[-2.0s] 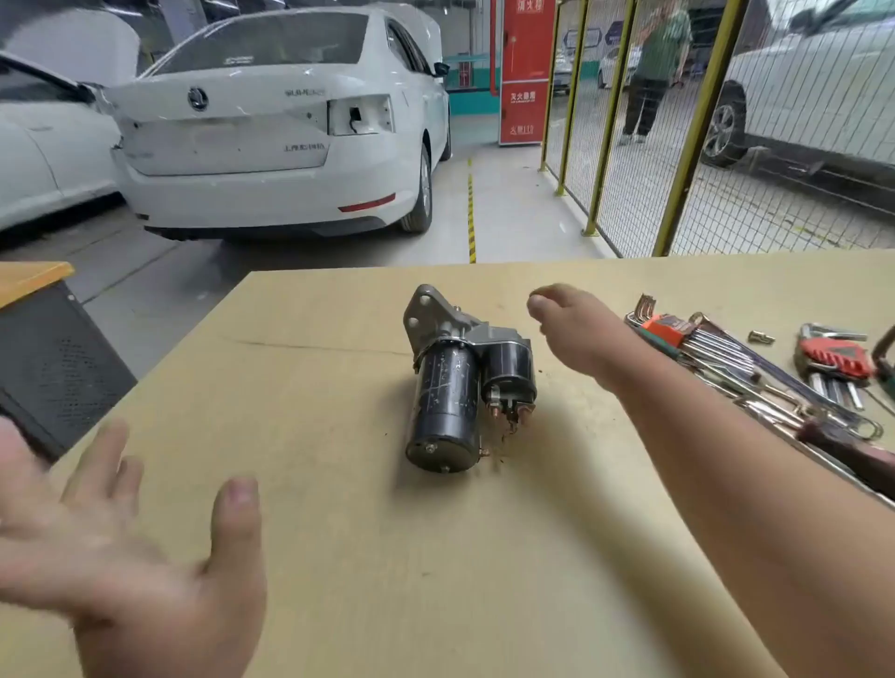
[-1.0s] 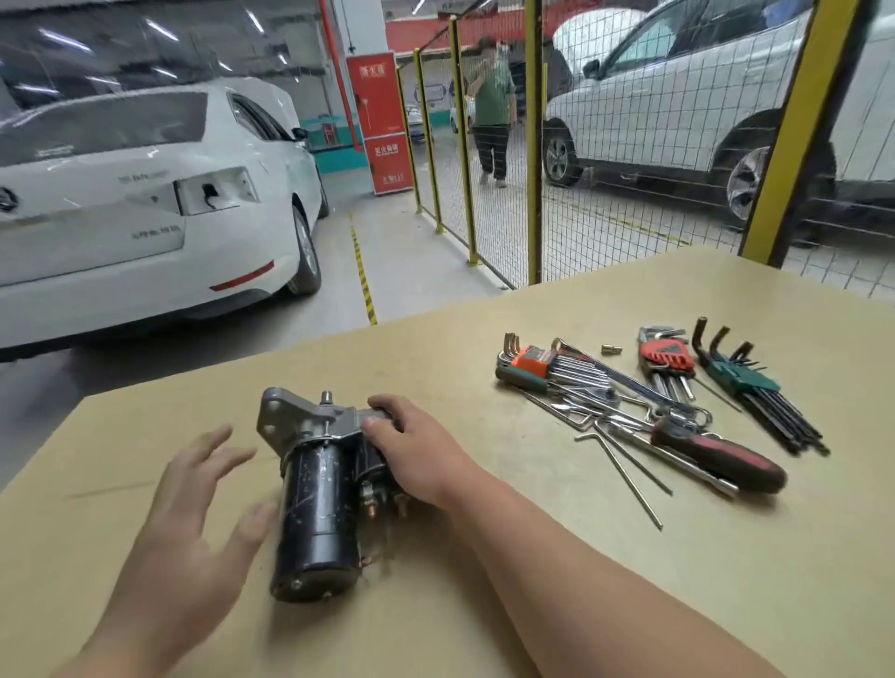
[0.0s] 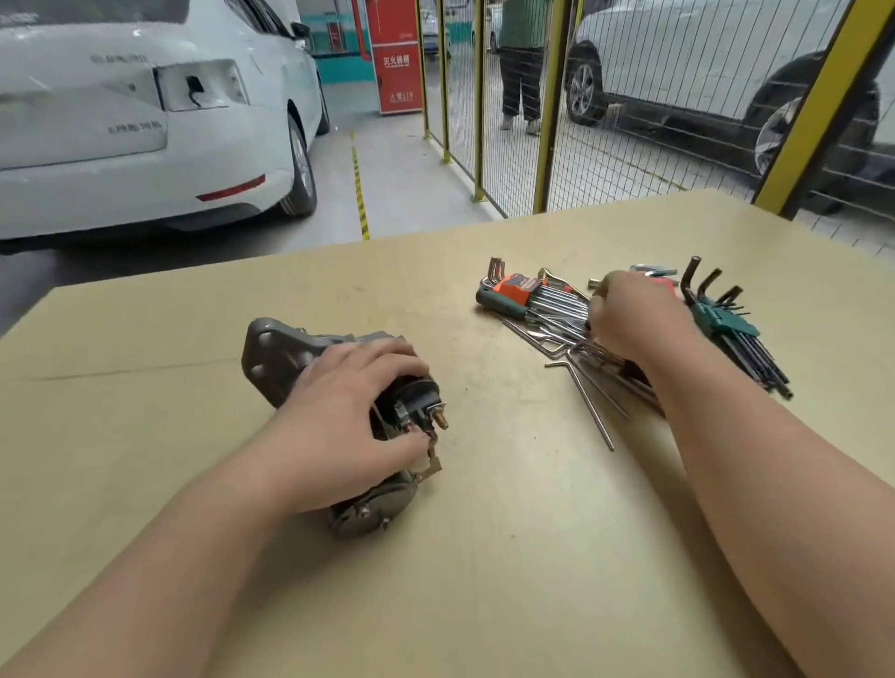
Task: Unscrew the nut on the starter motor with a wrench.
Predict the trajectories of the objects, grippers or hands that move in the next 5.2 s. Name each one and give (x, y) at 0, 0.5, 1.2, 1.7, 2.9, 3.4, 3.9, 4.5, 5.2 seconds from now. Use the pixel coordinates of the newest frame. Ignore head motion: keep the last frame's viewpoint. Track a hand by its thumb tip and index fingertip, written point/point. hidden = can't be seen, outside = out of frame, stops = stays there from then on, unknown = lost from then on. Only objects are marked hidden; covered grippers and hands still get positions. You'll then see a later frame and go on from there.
black and grey starter motor: (357, 417) (335, 401) (317, 399) (317, 399) (256, 375) (203, 372) (210, 370) (213, 378) (254, 403)
long silver offset ring wrench: (585, 299) (606, 314) (477, 351) (528, 375) (417, 349) (373, 281) (426, 193) (464, 203) (386, 331)
small metal hex nut: hidden hidden hidden hidden hidden (293, 299) (310, 314) (325, 314) (342, 448)
small metal hex nut: hidden hidden hidden hidden hidden (249, 310) (263, 320) (264, 323) hidden
left hand: (433, 439)/(441, 368) (401, 423)/(411, 348) (470, 466)/(441, 494) (504, 433)/(490, 402) (280, 393)/(263, 303) (160, 323)/(207, 286) (171, 323)/(219, 295) (176, 329)/(216, 296) (297, 420)/(269, 334)
right hand: (601, 295)/(606, 298) (576, 291)/(598, 304) (468, 299)/(462, 310) (524, 378)/(518, 398) (386, 316)/(367, 348) (361, 231)/(343, 236) (408, 165)/(421, 170) (462, 171)/(428, 186) (386, 276)/(368, 304)

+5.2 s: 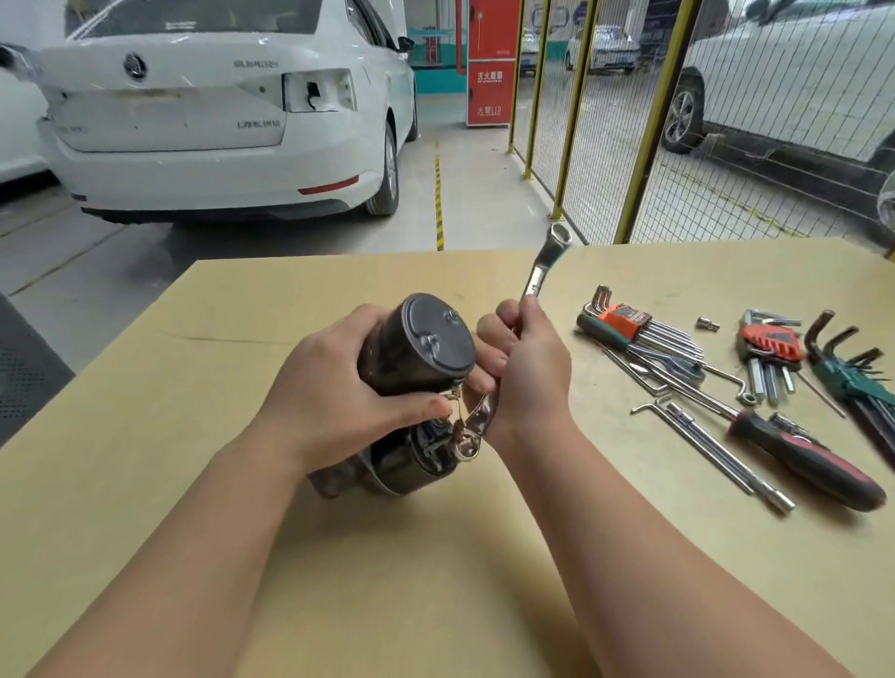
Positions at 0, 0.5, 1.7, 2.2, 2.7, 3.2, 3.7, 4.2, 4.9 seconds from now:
black and grey starter motor: (406, 391) (374, 423) (364, 417) (366, 407) (369, 407) (359, 403) (359, 412) (359, 408) (364, 393)
long silver offset ring wrench: (513, 343) (535, 386) (541, 383) (443, 288) (527, 394) (560, 276) (492, 351) (525, 373) (533, 383)
small metal hex nut: (463, 446) (455, 449) (442, 435) (438, 432) (441, 420) (429, 435) (432, 424) (433, 440) (436, 412)
left hand: (443, 413)/(419, 331) (403, 449)/(368, 354) (396, 429)/(341, 349) (393, 411)/(346, 334) (400, 420)/(343, 335) (391, 413)/(341, 332) (392, 422)/(338, 348) (394, 419)/(345, 340) (395, 409)/(352, 333)
right hand: (522, 292)/(509, 316) (568, 330)/(554, 357) (573, 332)/(552, 371) (430, 230)/(447, 305) (563, 360)/(542, 389) (575, 217)/(562, 273) (501, 287)/(496, 336) (553, 312)/(535, 355) (567, 342)/(545, 374)

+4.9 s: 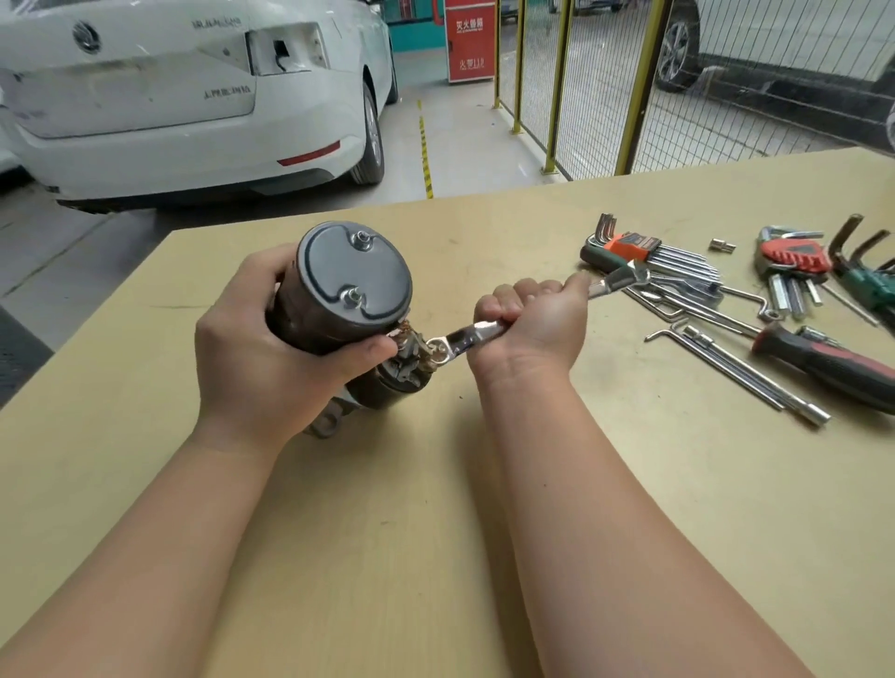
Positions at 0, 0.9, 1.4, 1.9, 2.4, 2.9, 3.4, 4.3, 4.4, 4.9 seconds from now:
black and grey starter motor: (350, 324) (265, 284) (285, 291) (292, 296) (299, 296) (316, 299) (317, 295) (327, 297) (330, 299) (359, 315)
long silver offset ring wrench: (538, 312) (433, 109) (559, 164) (469, 201) (436, 242) (428, 233) (464, 227) (522, 208) (465, 248) (492, 266)
small metal hex nut: (435, 352) (331, 250) (371, 253) (401, 260) (400, 275) (422, 275) (423, 270) (418, 267) hidden hidden
small metal hex nut: hidden (289, 247) (325, 250) (330, 260) (339, 265) (363, 272) (364, 270) (371, 272) (376, 274) (399, 306)
left hand: (387, 341)/(330, 258) (207, 172)/(259, 204) (256, 185)/(268, 222) (256, 190)/(272, 224) (274, 194)/(292, 223) (313, 198)/(319, 215) (312, 199)/(322, 217) (321, 200)/(328, 214) (327, 201)/(333, 217) (392, 227)/(380, 220)
right hand: (573, 265)/(552, 298) (419, 52)/(411, 53) (501, 137)/(521, 128) (476, 168)/(483, 174) (362, 291)/(408, 285) (391, 292)/(424, 294) (399, 279)/(427, 243) (427, 257)/(475, 241) (379, 284)/(433, 257) (418, 289)/(453, 305)

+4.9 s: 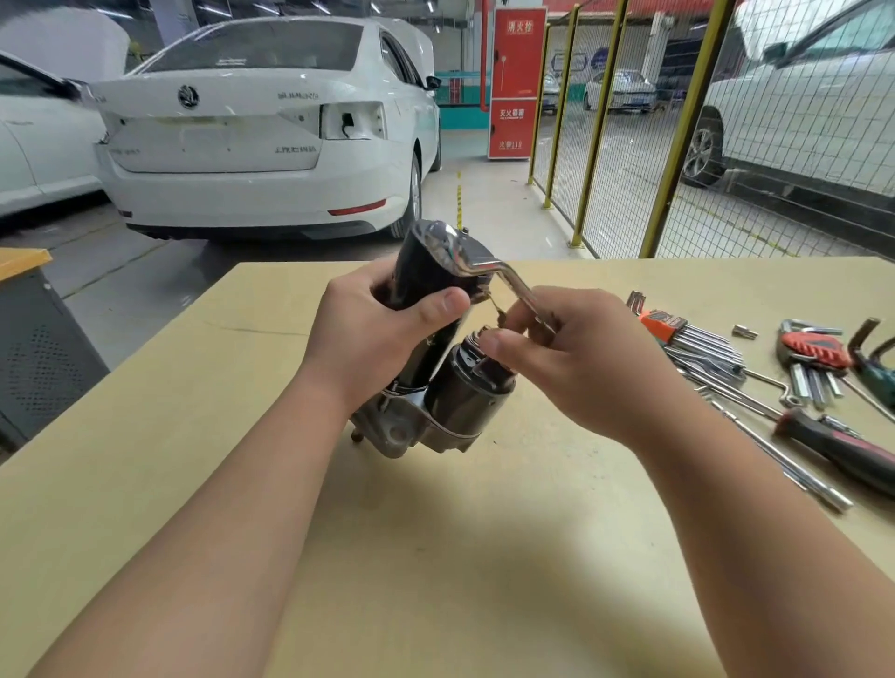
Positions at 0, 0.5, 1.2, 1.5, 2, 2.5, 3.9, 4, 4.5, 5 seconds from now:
black and grey starter motor: (431, 350) (437, 364) (425, 367) stops
long silver offset ring wrench: (548, 322) (586, 380) (595, 312) (563, 336) (555, 330) (474, 271) (550, 330) (553, 322) (552, 273) (575, 360)
small metal hex nut: (463, 346) (477, 373) (462, 389) (462, 387) (454, 395) (452, 397) (451, 396) (449, 399) (447, 399) (450, 392)
left hand: (472, 281)/(458, 274) (480, 342)/(458, 289) (445, 376)/(442, 302) (443, 373)/(430, 300) (428, 371)/(414, 295) (428, 361)/(413, 289) (426, 362)/(407, 294) stops
right hand: (483, 334)/(510, 351) (554, 403)/(572, 414) (612, 275)/(599, 295) (574, 297)/(569, 325) (562, 302)/(562, 314) (465, 208)/(485, 263) (579, 270)/(555, 326) (576, 263)/(554, 322) (559, 207)/(561, 266) (607, 310)/(570, 362)

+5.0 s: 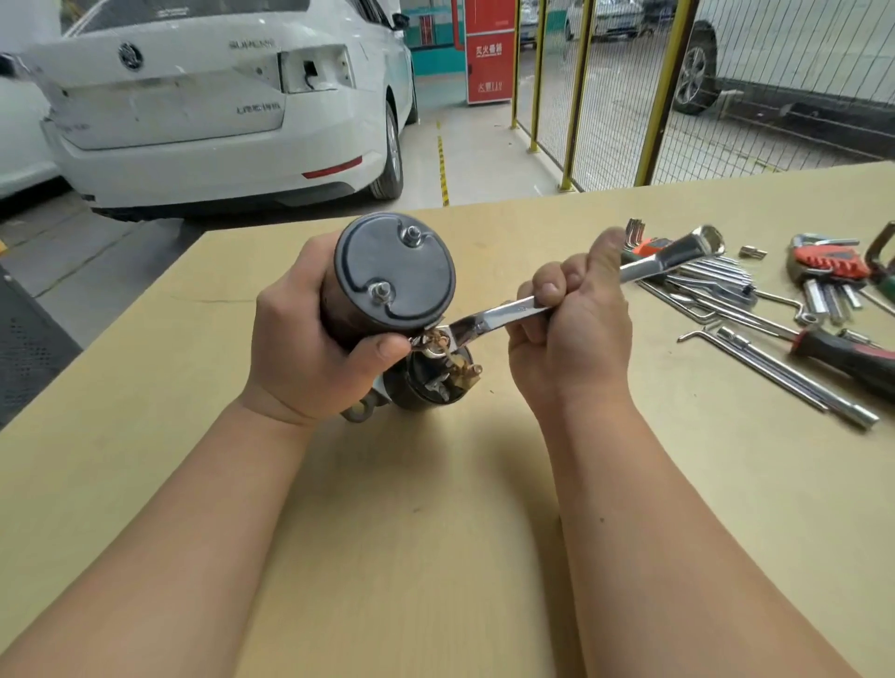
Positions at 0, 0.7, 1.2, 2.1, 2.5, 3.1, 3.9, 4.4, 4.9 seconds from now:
long silver offset ring wrench: (573, 291) (546, 198) (547, 264) (493, 241) (524, 222) (475, 168) (498, 214) (385, 173) (553, 257)
right hand: (607, 231)/(568, 292) (563, 118)/(546, 179) (564, 195)/(537, 250) (485, 157)/(491, 215) (526, 139)/(527, 207) (444, 96)/(470, 164) (490, 128)/(497, 194) (344, 133)/(391, 197) (488, 229)/(494, 274)

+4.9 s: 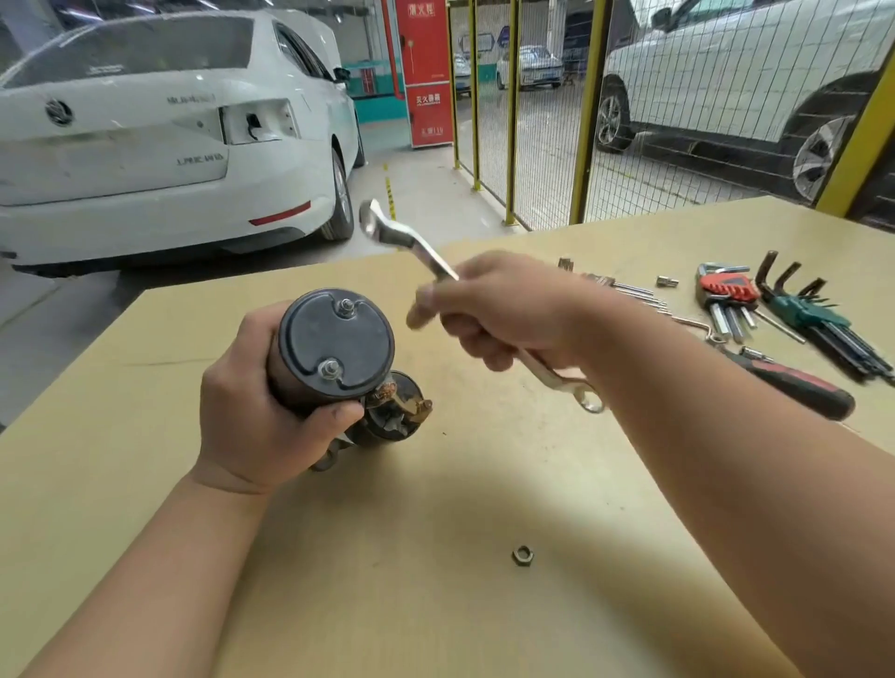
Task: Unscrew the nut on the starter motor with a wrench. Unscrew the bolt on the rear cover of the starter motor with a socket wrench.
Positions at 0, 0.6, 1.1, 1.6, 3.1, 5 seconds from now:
long silver offset ring wrench: (482, 308) (483, 374) (489, 366) (472, 394) (492, 359) (549, 334)
right hand: (423, 287)/(431, 326) (431, 382)/(396, 392) (418, 374)/(400, 384) (411, 396)/(398, 410) (435, 388)/(387, 374) unknown

